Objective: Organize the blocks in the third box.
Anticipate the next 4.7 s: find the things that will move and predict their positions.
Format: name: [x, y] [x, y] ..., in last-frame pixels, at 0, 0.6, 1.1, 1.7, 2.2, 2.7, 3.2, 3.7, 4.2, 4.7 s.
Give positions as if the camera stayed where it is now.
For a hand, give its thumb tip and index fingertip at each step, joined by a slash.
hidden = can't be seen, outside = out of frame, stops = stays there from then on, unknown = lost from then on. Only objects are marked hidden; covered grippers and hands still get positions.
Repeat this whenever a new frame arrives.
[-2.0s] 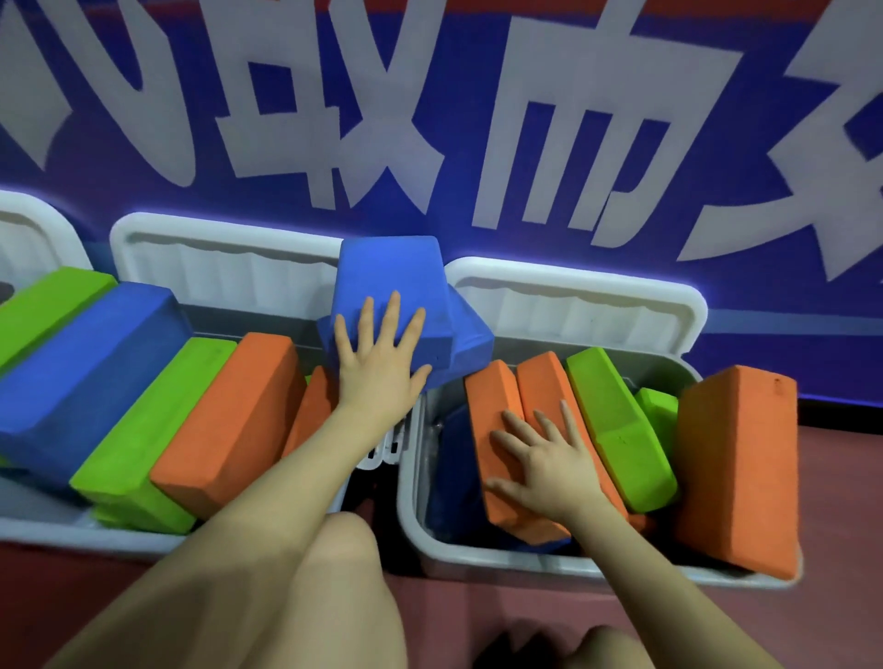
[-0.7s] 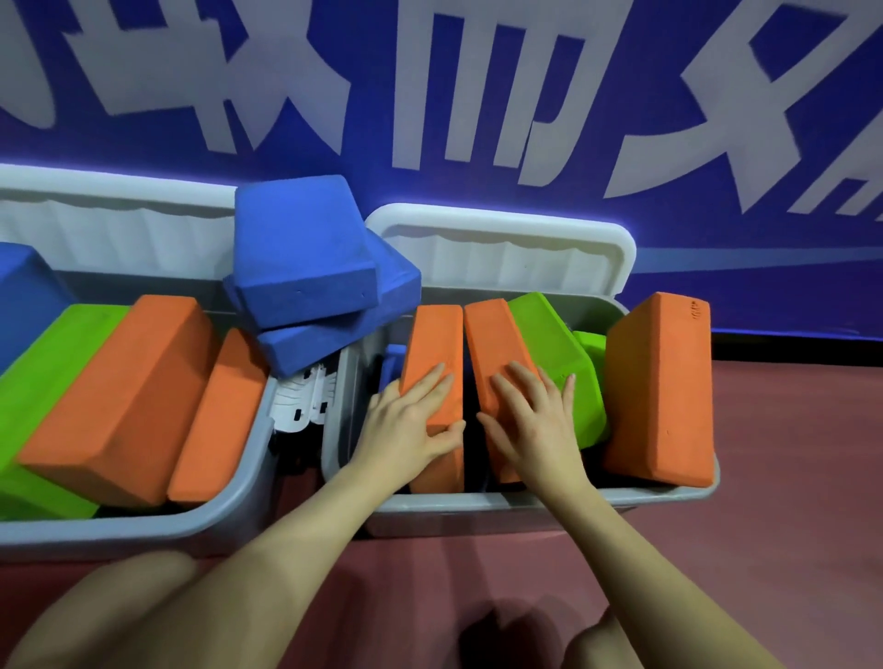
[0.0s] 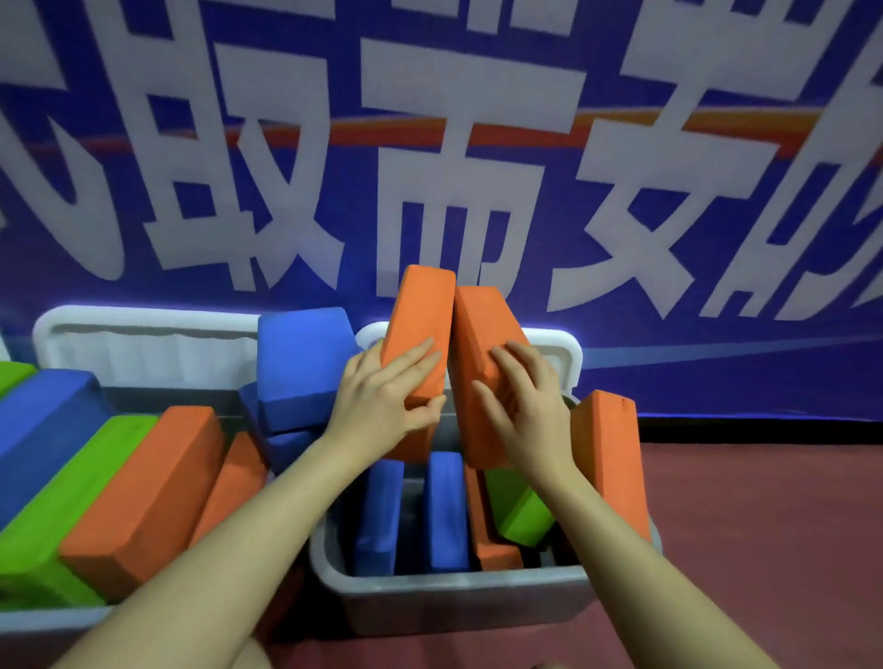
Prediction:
orange foam block: [417, 356] [277, 323] [289, 364] stops
orange foam block: [488, 370] [406, 337] [413, 295] [354, 255] [294, 292] [273, 298] stops
blue foam block: [379, 516] [379, 516] [379, 516] [379, 516] [379, 516] [379, 516] [382, 489] [395, 491] [393, 514] [393, 500]
blue foam block: [446, 510] [446, 510] [446, 510] [446, 510] [446, 510] [446, 510] [437, 505] [437, 501] [435, 510] [432, 498]
left hand: [439, 399]/[434, 363] [322, 384]/[346, 328] [408, 370]/[382, 279] [325, 290]/[322, 245] [270, 335]/[268, 309] [394, 467]/[393, 454] [406, 535]/[397, 487] [411, 539]/[417, 491] [411, 483]/[416, 472] [401, 539]/[395, 482]
right hand: [480, 380]/[495, 349] [399, 328]/[415, 305] [413, 286]/[433, 259] [383, 250]/[402, 220] [333, 316]/[339, 277] [429, 466]/[434, 452] [420, 528]/[433, 492] [431, 550]/[428, 493] [432, 497]/[429, 479] [437, 475]/[444, 468]

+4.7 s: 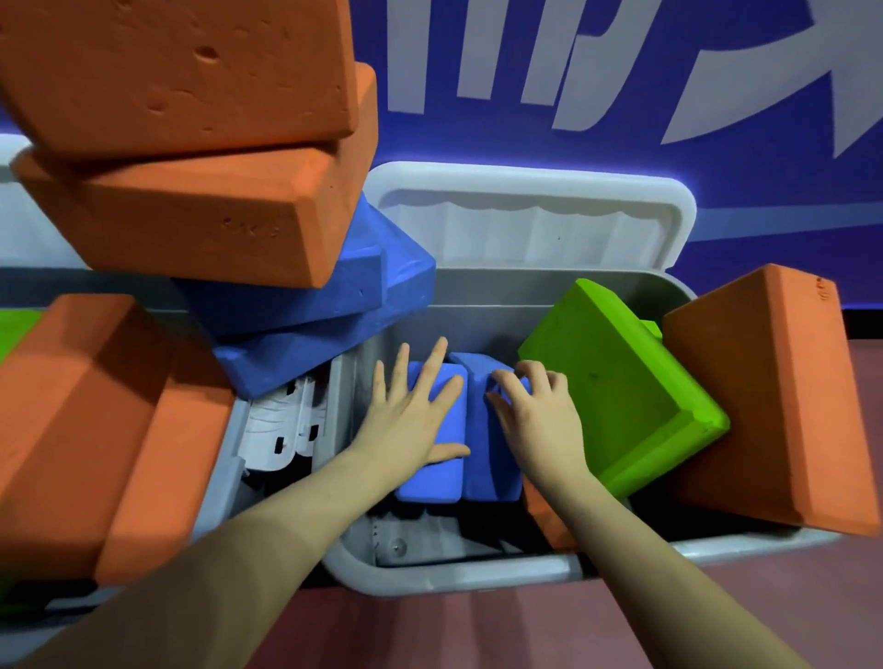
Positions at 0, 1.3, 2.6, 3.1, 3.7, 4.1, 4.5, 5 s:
blue foam block: [433, 433] [415, 377] [418, 377] [407, 378] [403, 384] [410, 355] stops
blue foam block: [488, 428] [469, 376] [466, 370] [455, 370] [472, 352] stops
green foam block: [621, 386] [621, 386] [621, 386] [621, 386] [621, 386] [580, 417] [562, 425] [551, 421]
left hand: [444, 481]/[429, 402] [443, 405]/[434, 341] [438, 393]/[443, 326] [426, 391]/[424, 328] [455, 399]/[453, 333] [559, 406]/[569, 352] [549, 396]/[559, 343] [543, 389]/[556, 355]
right hand: [493, 395]/[503, 385] [457, 419]/[469, 341] [454, 402]/[468, 327] [440, 404]/[451, 329] [493, 411]/[497, 337] [567, 434]/[609, 365] [565, 465]/[586, 414] [534, 434]/[578, 373]

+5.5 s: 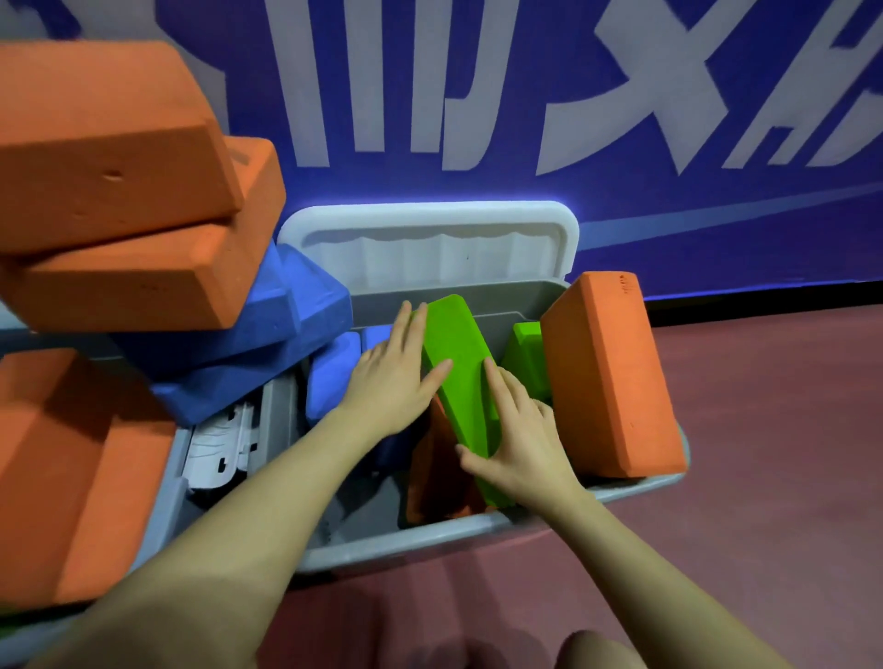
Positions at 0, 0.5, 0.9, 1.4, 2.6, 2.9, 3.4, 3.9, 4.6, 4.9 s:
green foam block: [466, 386] [505, 376] [392, 428] [319, 458] [329, 477] [332, 480] [354, 474] [342, 473] [350, 477] [350, 474]
orange foam block: [439, 476] [439, 476] [439, 476] [439, 476] [439, 476] [439, 476] [439, 476] [443, 451] [453, 434] [455, 449]
left hand: [449, 357]/[421, 297] [474, 364]/[463, 288] [378, 417]/[364, 349] [330, 503]/[321, 443] [363, 444]/[355, 396] [363, 404]/[359, 367] [384, 410]/[383, 390] [396, 390]/[398, 363] [395, 395]/[396, 383] [399, 384]/[405, 361]
right hand: [455, 446]/[485, 355] [463, 427]/[521, 317] [375, 441]/[408, 331] [350, 510]/[359, 426] [350, 512]/[368, 447] [356, 512]/[370, 435] [392, 494]/[391, 446] [432, 390]/[436, 374] [429, 399]/[429, 372] [442, 436]/[443, 412]

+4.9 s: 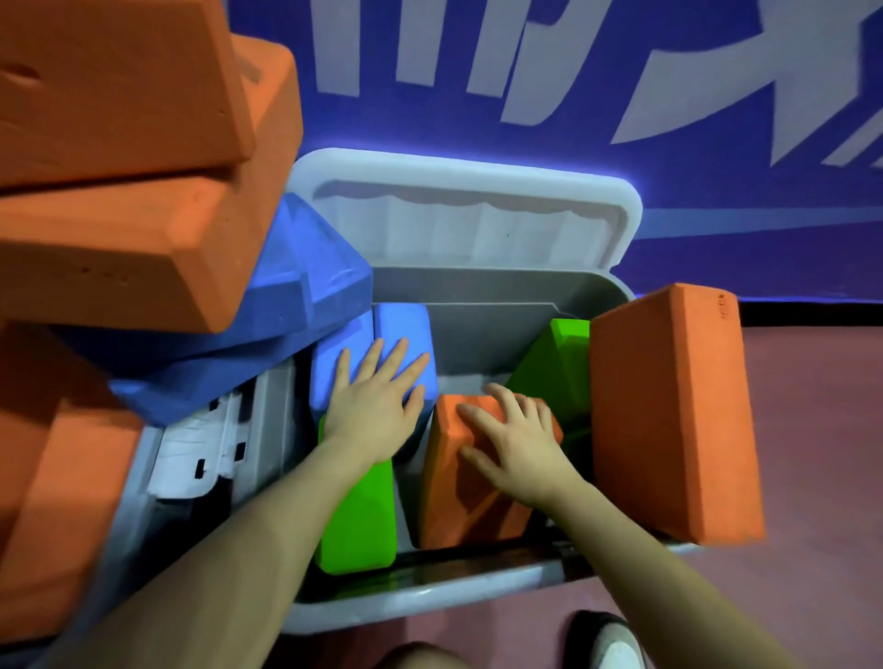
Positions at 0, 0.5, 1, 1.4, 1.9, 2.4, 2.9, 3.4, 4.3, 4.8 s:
orange foam block: [480, 472] [463, 469] [444, 463] [438, 466] [428, 473] [430, 482] [434, 479] [445, 489] stops
orange foam block: [676, 411] [676, 411] [676, 411] [676, 411] [676, 411] [676, 411] [676, 411] [676, 411] [694, 408] [642, 339]
left hand: [421, 387]/[425, 353] [405, 410]/[399, 384] [380, 455]/[390, 405] [377, 456]/[380, 401] [377, 448]/[380, 392] [378, 413]/[365, 365] [382, 412]/[376, 368] [479, 421]/[479, 356] [705, 326]/[685, 251] [705, 323]/[651, 229]
right hand: [464, 451]/[464, 417] [454, 455]/[469, 380] [417, 458]/[452, 387] [414, 465]/[450, 390] [393, 482]/[420, 416] [397, 423]/[409, 386] [399, 414]/[403, 372] [586, 451]/[587, 396] [689, 396]/[753, 302] [629, 391]/[708, 257]

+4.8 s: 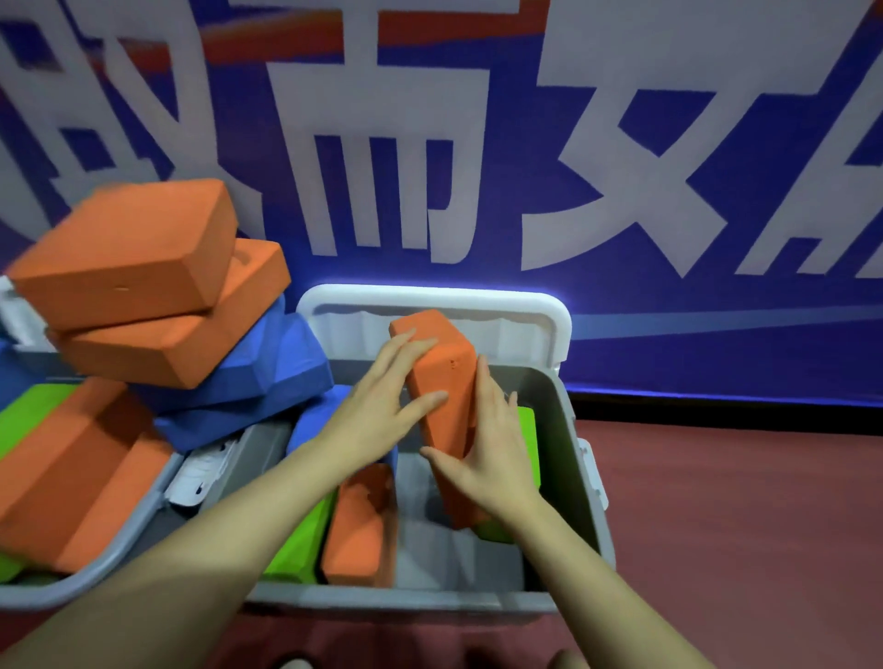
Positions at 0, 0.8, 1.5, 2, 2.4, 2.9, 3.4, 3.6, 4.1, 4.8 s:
orange foam block: [131, 254] [131, 254] [131, 254] [131, 254] [131, 254] [131, 254] [131, 254] [131, 254] [154, 250] [128, 231]
orange foam block: [444, 407] [436, 445] [440, 454] [411, 433] [401, 435] [403, 439] [400, 453] stops
green foam block: [513, 469] [512, 465] [504, 466] [455, 441] [451, 443] [447, 445] [438, 477] stops
left hand: [444, 393]/[438, 335] [441, 481]/[433, 424] [463, 481]/[468, 423] [409, 492]/[416, 436] [416, 459]/[423, 415] [419, 463]/[424, 415] [369, 388]/[360, 368] [305, 333]/[296, 306] [138, 293]/[103, 217] [121, 313]/[83, 225]
right hand: [421, 441]/[477, 352] [462, 478]/[469, 444] [467, 478]/[483, 432] [422, 443]/[437, 414] [421, 444]/[433, 427] [423, 444]/[427, 417] [415, 399]/[418, 361] [361, 353]/[359, 310] [150, 314]/[173, 247] [96, 273]/[93, 219]

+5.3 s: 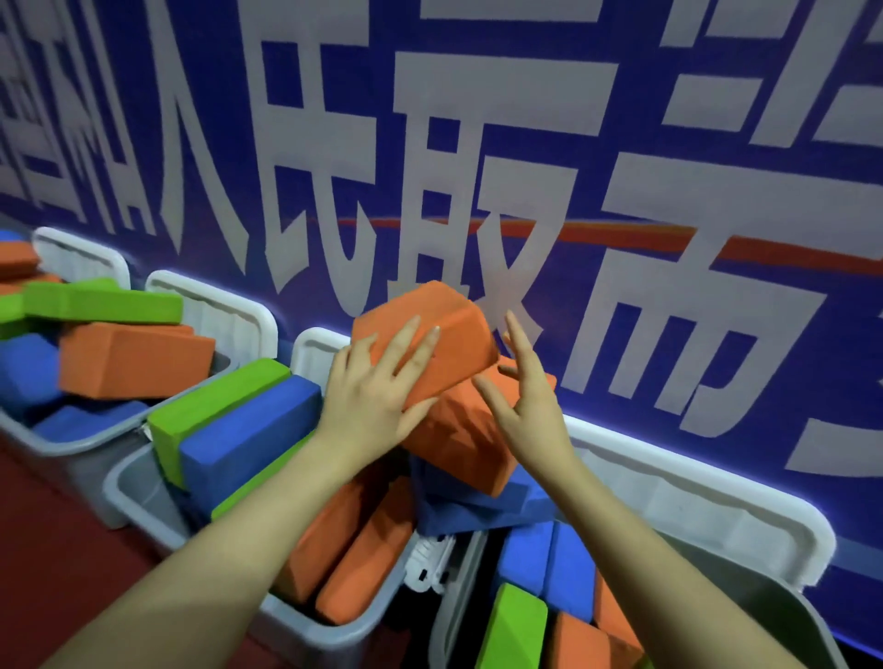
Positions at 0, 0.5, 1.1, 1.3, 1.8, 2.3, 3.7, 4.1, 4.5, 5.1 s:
orange foam block: [469, 428] [478, 411] [562, 424] [640, 457] [724, 562] [699, 602] outside outside outside outside
orange foam block: [421, 342] [382, 388] [457, 373] [499, 385] [626, 455] [595, 534] [627, 667] outside outside outside
left hand: [434, 391]/[429, 325] [389, 408]/[372, 372] [483, 404]/[466, 366] [550, 421]/[545, 374] [687, 492]/[657, 438] [651, 534]/[619, 480] outside/[676, 631] outside outside/[633, 661] outside/[627, 649]
right hand: [473, 375]/[500, 316] [460, 484]/[462, 403] [558, 489]/[573, 412] [647, 513]/[671, 438] [739, 605]/[770, 548] [700, 666]/[742, 569] outside outside outside outside

